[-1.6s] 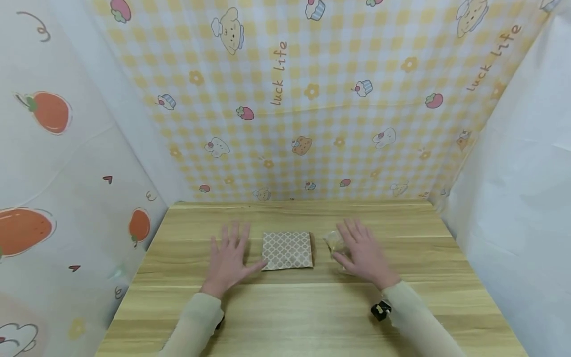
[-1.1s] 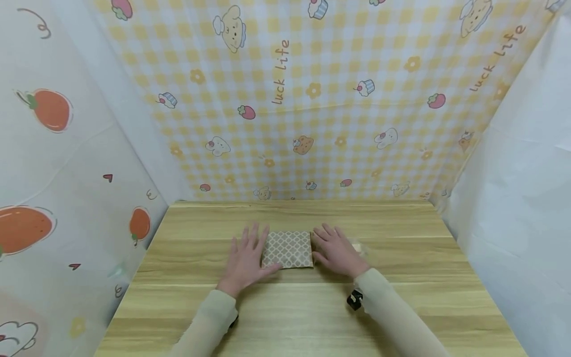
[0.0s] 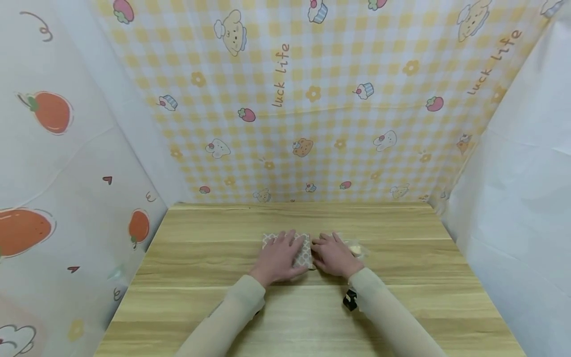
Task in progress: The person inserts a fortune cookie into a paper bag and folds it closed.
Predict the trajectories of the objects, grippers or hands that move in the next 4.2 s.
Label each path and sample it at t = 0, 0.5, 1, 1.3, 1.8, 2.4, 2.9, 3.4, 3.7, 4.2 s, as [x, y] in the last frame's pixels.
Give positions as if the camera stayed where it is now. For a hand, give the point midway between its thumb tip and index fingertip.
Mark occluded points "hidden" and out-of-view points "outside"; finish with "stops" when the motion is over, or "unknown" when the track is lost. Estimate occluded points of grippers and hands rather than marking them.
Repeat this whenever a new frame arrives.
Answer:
left hand: [303, 254] [310, 257] [309, 260] [305, 261] [302, 260] [298, 249] [289, 252] stops
right hand: [308, 256] [309, 258] [310, 258] [310, 258] [311, 258] [311, 257] [311, 252] [339, 239] [335, 244] [331, 247]

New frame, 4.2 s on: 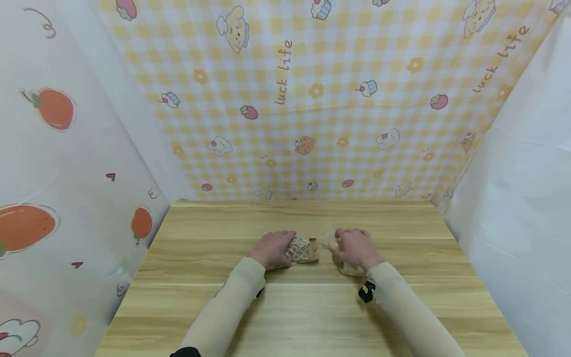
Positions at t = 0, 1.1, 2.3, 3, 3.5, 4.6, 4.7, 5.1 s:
wrapped fortune cookie: [334, 244] [325, 249] [313, 248] [313, 250] hidden hidden hidden hidden
right hand: [332, 246] [319, 251] [309, 253] [306, 254] [304, 254] [305, 259] stops

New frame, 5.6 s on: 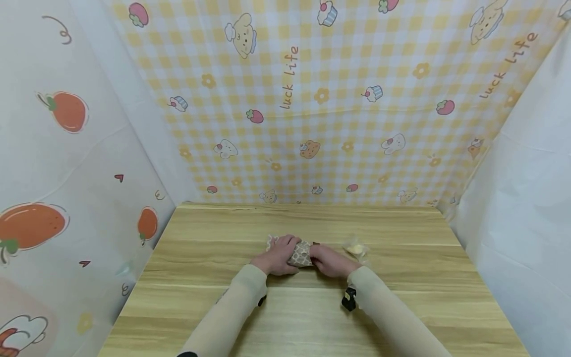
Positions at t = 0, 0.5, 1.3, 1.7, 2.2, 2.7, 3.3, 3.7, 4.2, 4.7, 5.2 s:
wrapped fortune cookie: [357, 249] [357, 249] [357, 249] [357, 249] [357, 249] [355, 248] [354, 248] [355, 246] [341, 247] [321, 253] [317, 254]
right hand: [301, 263] [300, 264] [299, 267] [305, 268] [310, 262] [329, 244] [350, 249] [353, 248] [336, 244] [317, 256] [315, 257]

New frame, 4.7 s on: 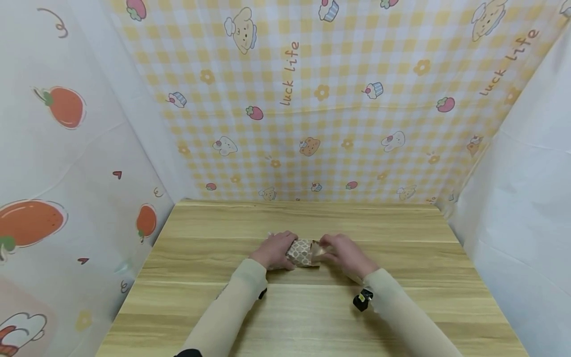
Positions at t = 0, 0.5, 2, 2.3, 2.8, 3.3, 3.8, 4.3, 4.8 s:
right hand: [317, 253] [315, 254] [311, 252] [310, 251] [309, 251] [306, 249] [302, 254] stops

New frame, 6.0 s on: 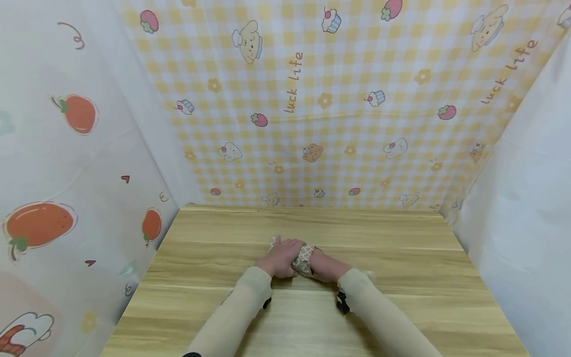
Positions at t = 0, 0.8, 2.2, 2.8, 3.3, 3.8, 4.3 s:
wrapped fortune cookie: hidden hidden [357, 275] [355, 280] [344, 267] [334, 257] [324, 264]

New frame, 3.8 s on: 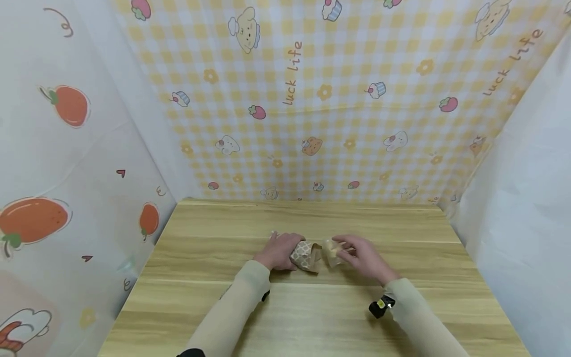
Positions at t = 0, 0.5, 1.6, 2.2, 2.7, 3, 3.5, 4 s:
right hand: [332, 249] [322, 253] [312, 256] [311, 257] [306, 258] [306, 261] [306, 263] [306, 267]

